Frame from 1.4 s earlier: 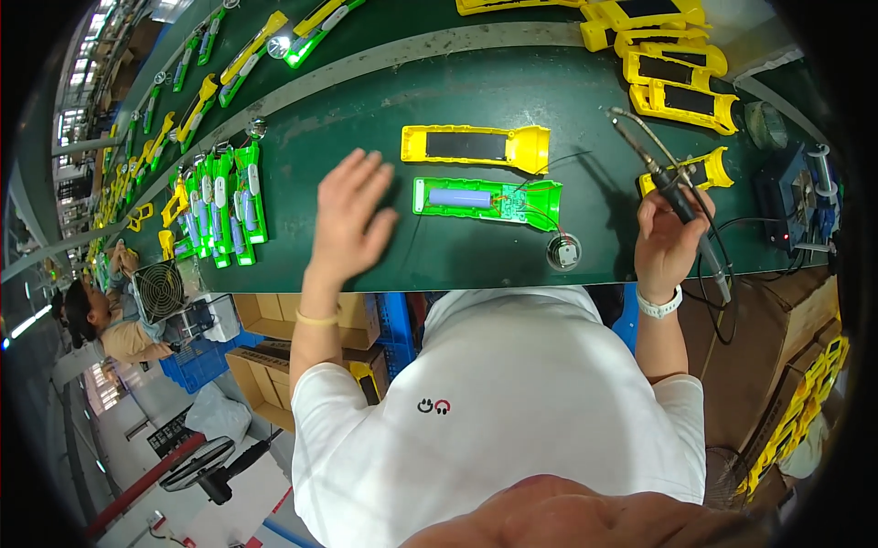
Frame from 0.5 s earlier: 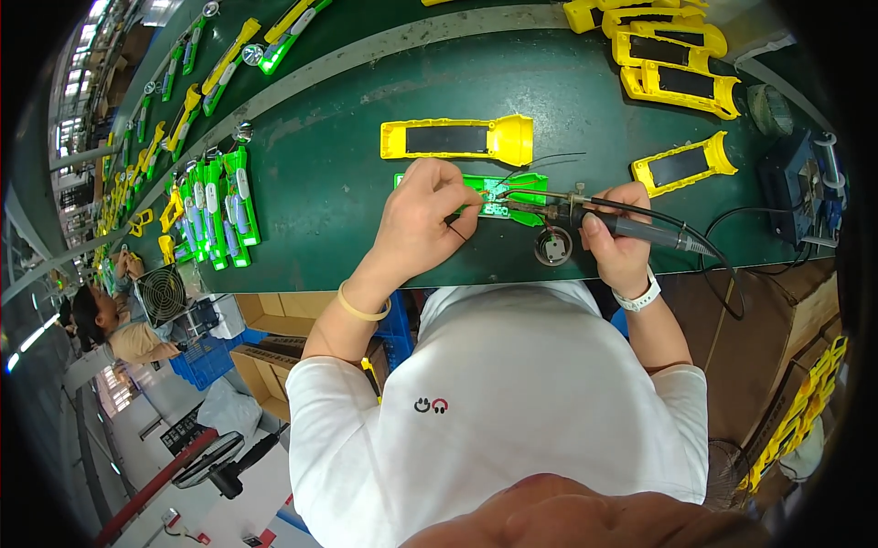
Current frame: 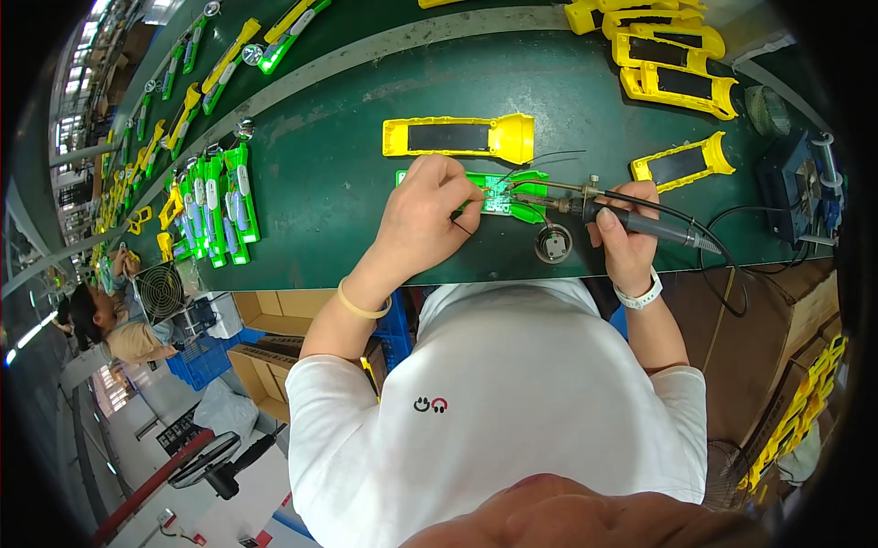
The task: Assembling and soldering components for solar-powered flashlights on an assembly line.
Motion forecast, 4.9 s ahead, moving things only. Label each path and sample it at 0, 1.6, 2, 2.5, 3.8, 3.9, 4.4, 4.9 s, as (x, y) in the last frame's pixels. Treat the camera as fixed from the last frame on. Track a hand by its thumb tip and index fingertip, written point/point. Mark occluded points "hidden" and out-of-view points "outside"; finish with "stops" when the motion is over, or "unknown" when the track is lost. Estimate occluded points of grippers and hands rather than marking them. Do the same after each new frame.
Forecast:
soldering iron with solder feeder: (615, 216) (626, 232) (685, 209) (570, 123) (576, 140) (572, 137) (599, 159) (577, 172)
yellow flashlight shell with solar panel: (457, 138) (457, 138) (457, 138) (456, 145) (458, 149) (457, 151) (484, 164) (478, 163)
green flashlight body with battery: (475, 193) (481, 191) (477, 191) (428, 185) (425, 184) (424, 185) (444, 200) (447, 200)
left hand: (469, 206)/(471, 200) (469, 216)/(490, 204) (517, 165)/(523, 123) (465, 177)/(471, 167) (465, 164)/(468, 156) (467, 165)/(470, 157) (486, 185)/(488, 171) (423, 162)/(421, 157)
right hand: (597, 214)/(615, 199) (613, 228)/(628, 216) (685, 207)/(688, 192) (556, 119)/(572, 106) (571, 140)/(581, 123) (562, 136)/(573, 121) (586, 156)/(598, 146) (559, 170)/(579, 158)

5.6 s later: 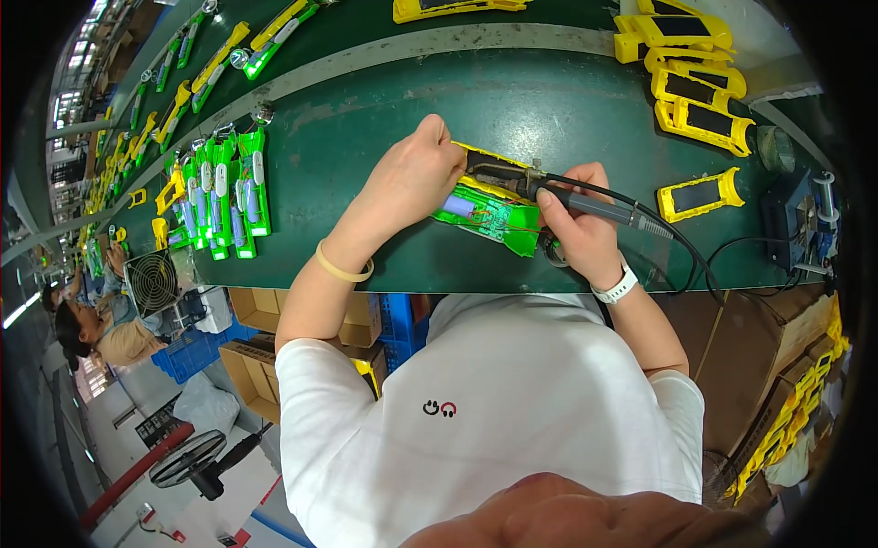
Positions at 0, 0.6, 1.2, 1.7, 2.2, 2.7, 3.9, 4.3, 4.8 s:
soldering iron with solder feeder: (565, 199) (699, 236) (680, 192) (672, 176) (670, 185) (673, 184) (702, 188) (703, 182) (649, 115)
yellow flashlight shell with solar panel: (494, 171) (514, 180) (524, 180) (508, 203) outside hidden outside (335, 18) (367, 137)
green flashlight body with battery: (475, 214) (475, 214) (475, 214) (471, 226) outside hidden outside (333, 59) (302, 195)
yellow flashlight shell with solar panel: (700, 195) (702, 201) (596, 132) (588, 128) (583, 128) (586, 131) (545, 148) stops
green flashlight body with battery: hidden hidden hidden outside outside outside (526, 195) stops
left hand: (458, 172)/(453, 169) (457, 169)/(452, 164) (463, 165)/(461, 152) (448, 228)/(446, 198) outside outside (348, 1)/outside (316, 99)/(314, 44) (327, 195)/(276, 167)
right hand: (541, 197)/(560, 189) (688, 223)/(701, 213) (689, 199)/(686, 172) (680, 186)/(676, 164) (675, 193)/(669, 173) (674, 189)/(668, 172) (715, 199)/(707, 182) (721, 202)/(710, 179) (689, 137)/(667, 105)

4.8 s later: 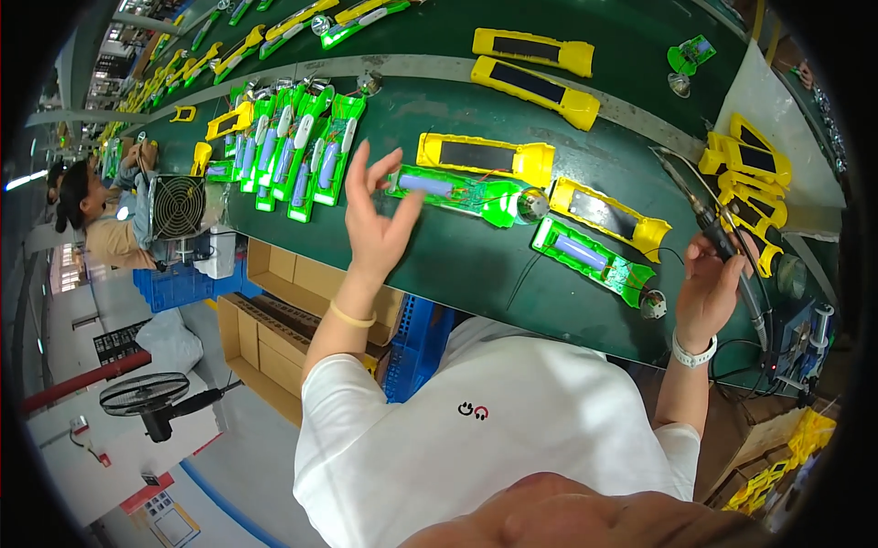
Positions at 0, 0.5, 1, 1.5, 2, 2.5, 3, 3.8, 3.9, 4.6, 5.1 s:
soldering iron with solder feeder: (716, 233) (597, 194) (560, 186) (566, 185) (742, 274) (723, 297) (722, 298) (713, 301) (719, 299) (723, 330) (725, 329)
yellow flashlight shell with solar panel: (484, 156) (480, 157) (505, 167) (505, 166) (511, 167) (518, 175) (537, 176) outside stops
green flashlight body with battery: (457, 192) (457, 192) (457, 192) (457, 192) (457, 192) (457, 192) (528, 205) (566, 1) stops
yellow flashlight shell with solar panel: (535, 89) (535, 89) (535, 89) (535, 89) (535, 89) (535, 89) (535, 89) (535, 89) (534, 96) (617, 182) (631, 191)
yellow flashlight shell with solar panel: (532, 49) (532, 49) (532, 49) (532, 49) (532, 49) (532, 49) (532, 49) (481, 41) (498, 56) (580, 124) (594, 120)
left hand: (423, 194)/(383, 146) (430, 151)/(429, 147) (460, 178)/(460, 173) (461, 177)/(460, 173) (458, 176)/(456, 172) (464, 152)/(460, 140) (465, 203)/(477, 169) (505, 56)/(507, 31) (523, 88)/(526, 51) (599, 191)/(617, 170) (619, 165)/(643, 162)
right hand: (740, 261)/(731, 229) (576, 187)/(592, 174) (534, 184)/(552, 174) (549, 185)/(566, 174) (746, 281)/(749, 269) (731, 305)/(730, 296) (729, 309)/(731, 295) (716, 300)/(722, 290) (719, 300)/(725, 290) (727, 330)/(731, 317) (731, 324)/(733, 312)

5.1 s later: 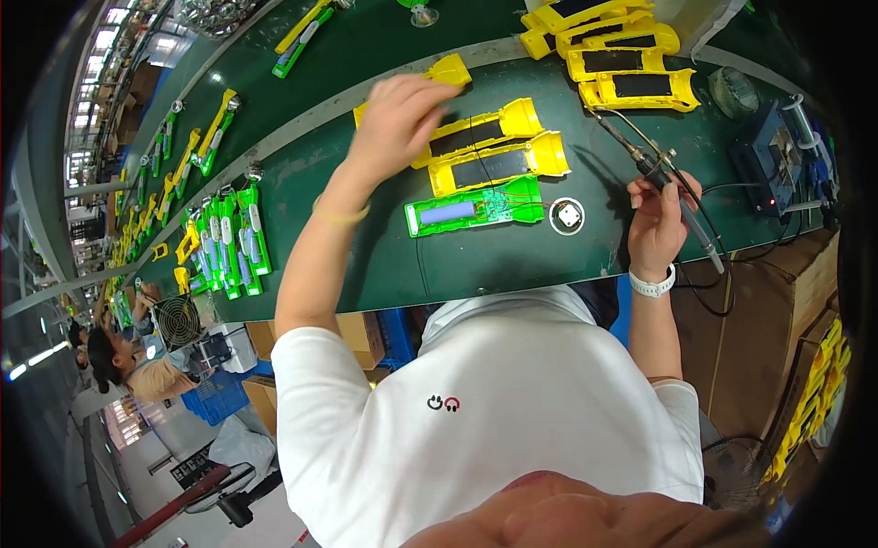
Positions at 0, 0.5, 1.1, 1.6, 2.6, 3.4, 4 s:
soldering iron with solder feeder: (671, 195) (654, 184) (585, 225) (582, 231) (610, 153) (620, 196) (610, 205)
green flashlight body with battery: (473, 208) (464, 202) (447, 199) (450, 200) (450, 201) stops
left hand: (436, 117)/(454, 99) (437, 227)/(433, 176) (438, 225)/(445, 213) (442, 227)/(460, 213) (486, 211)/(494, 174) (490, 199)/(497, 191) (496, 195)/(497, 192)
right hand: (673, 185)/(671, 171) (660, 178)/(655, 163) (568, 222)/(586, 208) (552, 230)/(573, 216) (610, 146)/(606, 133) (597, 195)/(612, 182) (580, 210)/(598, 190)

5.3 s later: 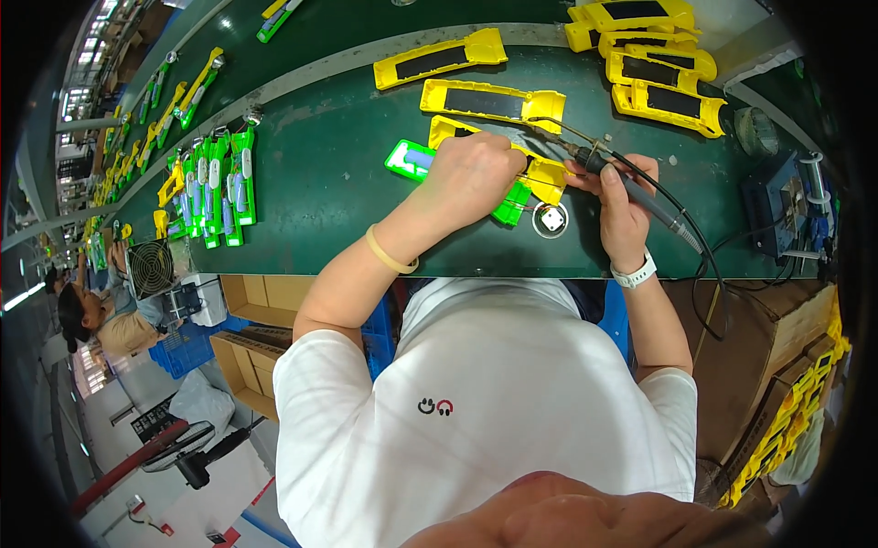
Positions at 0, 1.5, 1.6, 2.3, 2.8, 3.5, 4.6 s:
soldering iron with solder feeder: (620, 182) (609, 202) (609, 201) (604, 183) (602, 180) (601, 179) (545, 174)
yellow flashlight shell with solar panel: (499, 155) (487, 157) (487, 157) (485, 157) (479, 156) (478, 158) (461, 151)
left hand: (509, 174)/(510, 171) (490, 186)/(499, 177) (490, 185)/(499, 177) (493, 186)/(494, 180) (494, 181)/(496, 180) (491, 182)/(493, 180) (429, 153)/(430, 146)
right hand: (605, 171)/(616, 162) (580, 200)/(600, 188) (579, 199)/(598, 187) (593, 181)/(605, 168) (594, 174)/(603, 161) (591, 174)/(602, 164) (520, 172)/(542, 163)

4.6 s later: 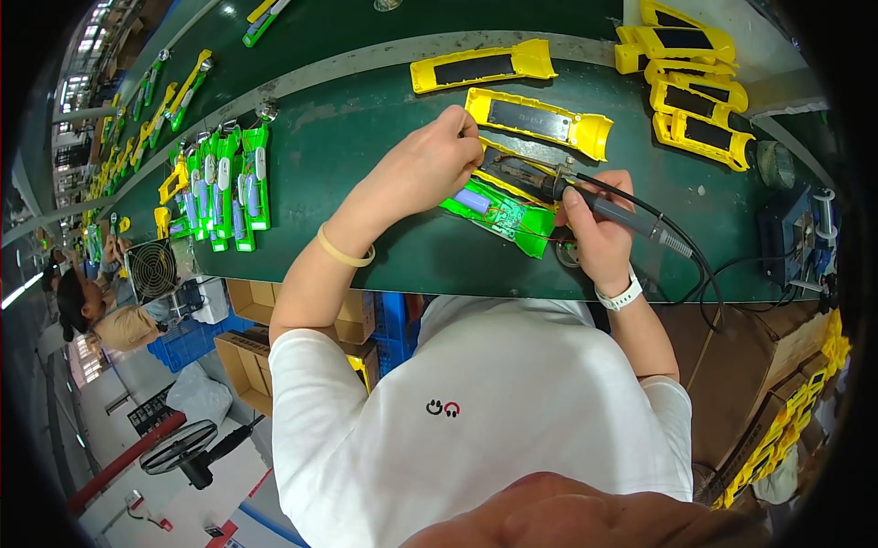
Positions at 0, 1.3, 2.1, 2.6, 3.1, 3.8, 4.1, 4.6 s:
soldering iron with solder feeder: (590, 201) (688, 224) (676, 218) (676, 222) (683, 211) (703, 215) (694, 263) (657, 272)
yellow flashlight shell with solar panel: (510, 173) (532, 182) outside outside stops
green flashlight body with battery: (494, 211) (494, 211) (329, 2) (298, 9) stops
yellow flashlight shell with solar panel: (536, 122) (598, 147) (594, 150) (594, 150) (605, 141) (555, 163) stops
green flashlight body with battery: hidden outside outside outside (506, 181) (542, 209) stops
left hand: (470, 167)/(472, 161) (469, 160)/(470, 152) (328, 25)/(297, 14) outside (466, 198)/(494, 203) (448, 171)/(457, 132) (505, 228)/(518, 209) (535, 226)/(553, 220)
right hand: (566, 197)/(587, 190) (692, 228)/(695, 208) (683, 229)/(683, 210) (680, 229)/(681, 211) (685, 217)/(685, 199) (702, 212)/(702, 193) (702, 264)/(701, 246) (652, 268)/(662, 258)

